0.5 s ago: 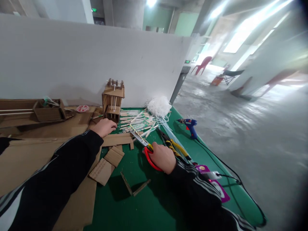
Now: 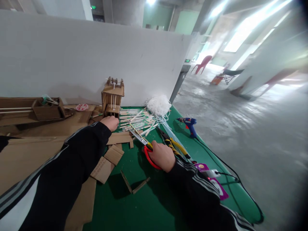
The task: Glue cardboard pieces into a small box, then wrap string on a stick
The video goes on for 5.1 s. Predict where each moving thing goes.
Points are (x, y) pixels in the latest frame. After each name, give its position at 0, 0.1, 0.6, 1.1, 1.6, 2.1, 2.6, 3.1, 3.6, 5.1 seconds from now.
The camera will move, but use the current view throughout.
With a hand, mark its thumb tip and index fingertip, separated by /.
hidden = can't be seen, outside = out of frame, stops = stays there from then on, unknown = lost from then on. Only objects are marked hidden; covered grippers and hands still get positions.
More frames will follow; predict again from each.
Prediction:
large cardboard sheet: (38, 157) (38, 157) (38, 157) (38, 157) (38, 157) (42, 143) (41, 139) (41, 140) (43, 146) (43, 146)
left hand: (119, 127)/(118, 124) (118, 127)/(118, 124) (71, 118)/(70, 120) (40, 102)/(38, 99) (93, 127)/(91, 122) (102, 135)/(108, 126) (105, 132)/(110, 122) (105, 127)/(109, 125) (105, 136)/(110, 134) (113, 134)/(118, 129)
right hand: (145, 148)/(153, 148) (145, 148)/(153, 148) (144, 148)/(153, 148) (144, 148)/(153, 149) (144, 148)/(153, 148) (150, 146)/(154, 148) stops

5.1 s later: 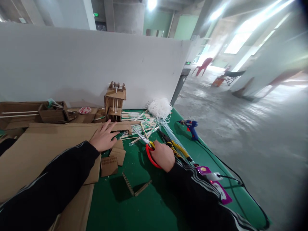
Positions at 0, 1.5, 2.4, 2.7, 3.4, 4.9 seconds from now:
left hand: (115, 137)/(120, 132) (110, 138)/(115, 132) (114, 140)/(119, 134) (113, 137)/(112, 134) (108, 140)/(113, 139) (94, 122)/(91, 123)

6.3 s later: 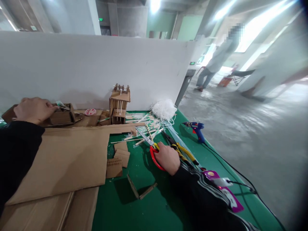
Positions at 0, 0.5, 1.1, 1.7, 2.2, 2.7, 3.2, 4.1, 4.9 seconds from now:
scissors with red and yellow handles: (152, 145) (150, 145) (142, 154) (138, 152) stops
L-shaped cardboard piece: (139, 193) (139, 193) (139, 196) (135, 169) (133, 177) (133, 176) (133, 175) (133, 175) (141, 163)
right hand: (156, 149)/(159, 151) (153, 149)/(157, 150) (147, 160)/(148, 156) (143, 167)/(140, 147) (137, 193)/(132, 155) (136, 193)/(132, 156) (136, 192)/(132, 156) (136, 191)/(132, 156) (145, 155)/(136, 158)

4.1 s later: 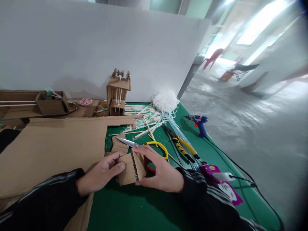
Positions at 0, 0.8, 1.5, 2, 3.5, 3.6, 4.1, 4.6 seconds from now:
L-shaped cardboard piece: (132, 168) (141, 157) (146, 151) (141, 146) (135, 165) (134, 165) (132, 169) (132, 170)
small printed cardboard square: hidden hidden (113, 162) (118, 155) (122, 165) (121, 165) (124, 169) (125, 170)
left hand: (126, 162)/(130, 158) (122, 158)/(125, 146) (113, 171)/(117, 150) (118, 159)/(123, 135) (115, 177)/(130, 147) (115, 178)/(131, 149) (118, 181)/(134, 152) (131, 185)/(132, 154)
right hand: (136, 187)/(132, 150) (147, 150)/(136, 152) (149, 145)/(140, 144) (144, 156)/(141, 141) (132, 184)/(132, 149) (132, 183)/(132, 149) (128, 188)/(130, 150) (128, 187)/(132, 155)

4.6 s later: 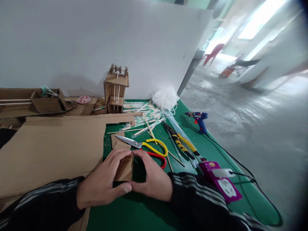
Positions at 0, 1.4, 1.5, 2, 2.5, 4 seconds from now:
L-shaped cardboard piece: (131, 168) (131, 168) (131, 168) (132, 168) (132, 168) (128, 162)
small printed cardboard square: (124, 169) (121, 168) (121, 168) (121, 168) (121, 168) (117, 163)
left hand: (130, 183)/(131, 152) (129, 188)/(128, 150) (129, 187)/(128, 150) (130, 186)/(130, 150) (128, 181)/(130, 151) (124, 172)/(125, 147)
right hand: (127, 186)/(131, 153) (128, 185)/(128, 153) (128, 185)/(128, 156) (130, 182)/(129, 157) (132, 181)/(129, 157) (137, 169)/(138, 171)

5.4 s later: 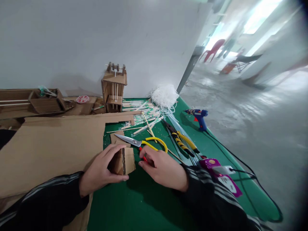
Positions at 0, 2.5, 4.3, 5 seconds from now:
blue hot glue gun: (200, 114) (200, 113) (177, 173) (179, 180)
L-shaped cardboard piece: (128, 161) (132, 169) (126, 179) (125, 177)
small printed cardboard square: (118, 162) (119, 170) (117, 178) (116, 175)
left hand: (125, 172)/(126, 147) (129, 187)/(128, 152) (120, 196)/(132, 164) (115, 195)/(128, 162)
right hand: (139, 164)/(141, 159) (194, 114)/(195, 122) (168, 181)/(170, 161) (172, 187)/(172, 167)

